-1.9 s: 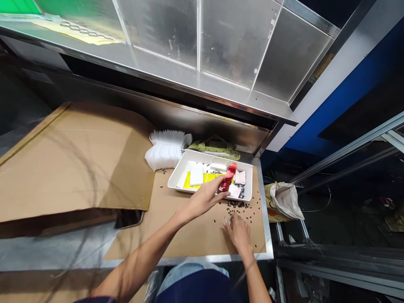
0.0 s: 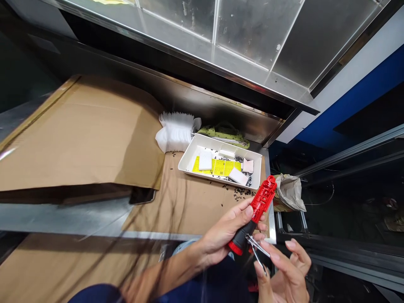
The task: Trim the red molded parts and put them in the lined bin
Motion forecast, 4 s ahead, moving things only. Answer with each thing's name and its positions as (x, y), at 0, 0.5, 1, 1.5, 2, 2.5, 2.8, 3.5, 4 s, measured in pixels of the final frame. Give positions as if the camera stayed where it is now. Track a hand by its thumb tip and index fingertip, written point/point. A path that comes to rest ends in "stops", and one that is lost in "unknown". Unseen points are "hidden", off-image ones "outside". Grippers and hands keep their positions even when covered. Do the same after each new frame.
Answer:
red and black molded housing: (253, 215) (253, 216) (254, 219) (254, 220) (255, 220) (256, 222) stops
metal nail clippers: (258, 250) (258, 254) (261, 254) (259, 254) (278, 260) (262, 258) (271, 262) (262, 259) (267, 262)
left hand: (261, 208)/(267, 207) (259, 210)/(266, 205) (257, 207)/(265, 209) (259, 209)/(267, 207) (256, 205)/(265, 209) (259, 207)/(268, 211) (257, 208)/(266, 213) (259, 210)/(266, 211) (261, 211)/(269, 215)
right hand: (254, 261)/(264, 262) (259, 259)/(263, 268) (258, 262)/(269, 268) (257, 263)/(266, 268) (277, 270)/(288, 282) (258, 266)/(268, 273) (269, 271)/(278, 282) (260, 267)/(269, 275) (265, 270)/(274, 279)

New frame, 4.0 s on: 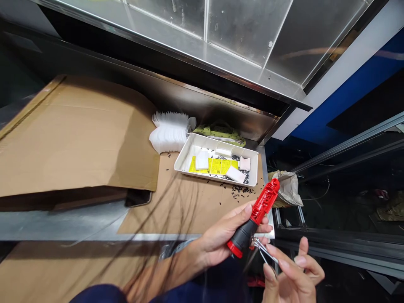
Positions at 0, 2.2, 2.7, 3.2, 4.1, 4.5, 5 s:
red and black molded housing: (254, 218) (228, 188) (188, 184) (221, 190) (236, 197) (241, 196) (244, 191)
metal nail clippers: (264, 252) hidden (226, 200) hidden hidden hidden hidden
white sponge pad: (235, 175) (235, 175) (225, 160) (209, 144) hidden hidden hidden
left hand: (257, 205)/(266, 209) (226, 177)/(240, 182) (187, 183)/(192, 177) (215, 179)/(232, 184) (218, 176)/(247, 190) (227, 191)/(249, 199) (234, 200)/(252, 193)
right hand: (263, 261)/(272, 269) (235, 203)/(234, 199) (233, 175)/(235, 169) (239, 185)/(235, 169) (253, 194)/(246, 180) (256, 196)/(249, 184) (259, 190)/(254, 176)

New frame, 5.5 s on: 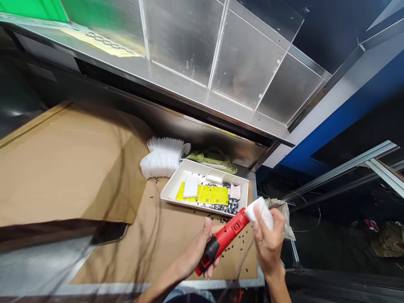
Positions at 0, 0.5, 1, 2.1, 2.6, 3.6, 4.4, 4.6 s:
red and black molded housing: (226, 237) (223, 240) (227, 230) (228, 235) (224, 228) (228, 231) (226, 229) (224, 228)
white sponge pad: (259, 214) (258, 210) (257, 206) (239, 220) (227, 219) (234, 221) (229, 207) (212, 224)
left hand: (213, 216)/(235, 229) (219, 214)/(237, 238) (221, 218)/(226, 244) (223, 213)/(230, 243) (223, 221)/(219, 238) (224, 220)/(227, 240) (223, 219)/(227, 248) (218, 215)/(227, 247)

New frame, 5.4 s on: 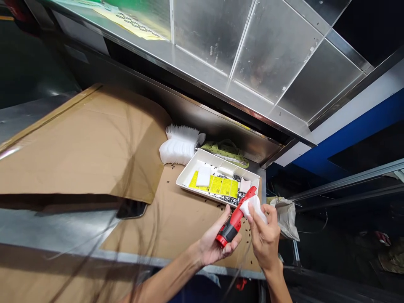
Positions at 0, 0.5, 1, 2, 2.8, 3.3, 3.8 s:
red and black molded housing: (237, 217) (238, 216) (237, 218) (238, 225) (239, 227) (246, 222) hidden
white sponge pad: (253, 210) (249, 213) (242, 224) (263, 205) (272, 210) (266, 211) (276, 203)
left hand: (229, 205)/(238, 236) (229, 206)/(241, 236) (231, 207)/(236, 237) (233, 208)/(239, 241) (238, 213)/(251, 231) (248, 247)/(250, 209) unknown
right hand: (251, 223)/(245, 210) (250, 222)/(243, 210) (251, 220)/(244, 207) (260, 217)/(255, 203) (272, 217)/(270, 203) (262, 225)/(257, 210) (268, 219)/(264, 204)

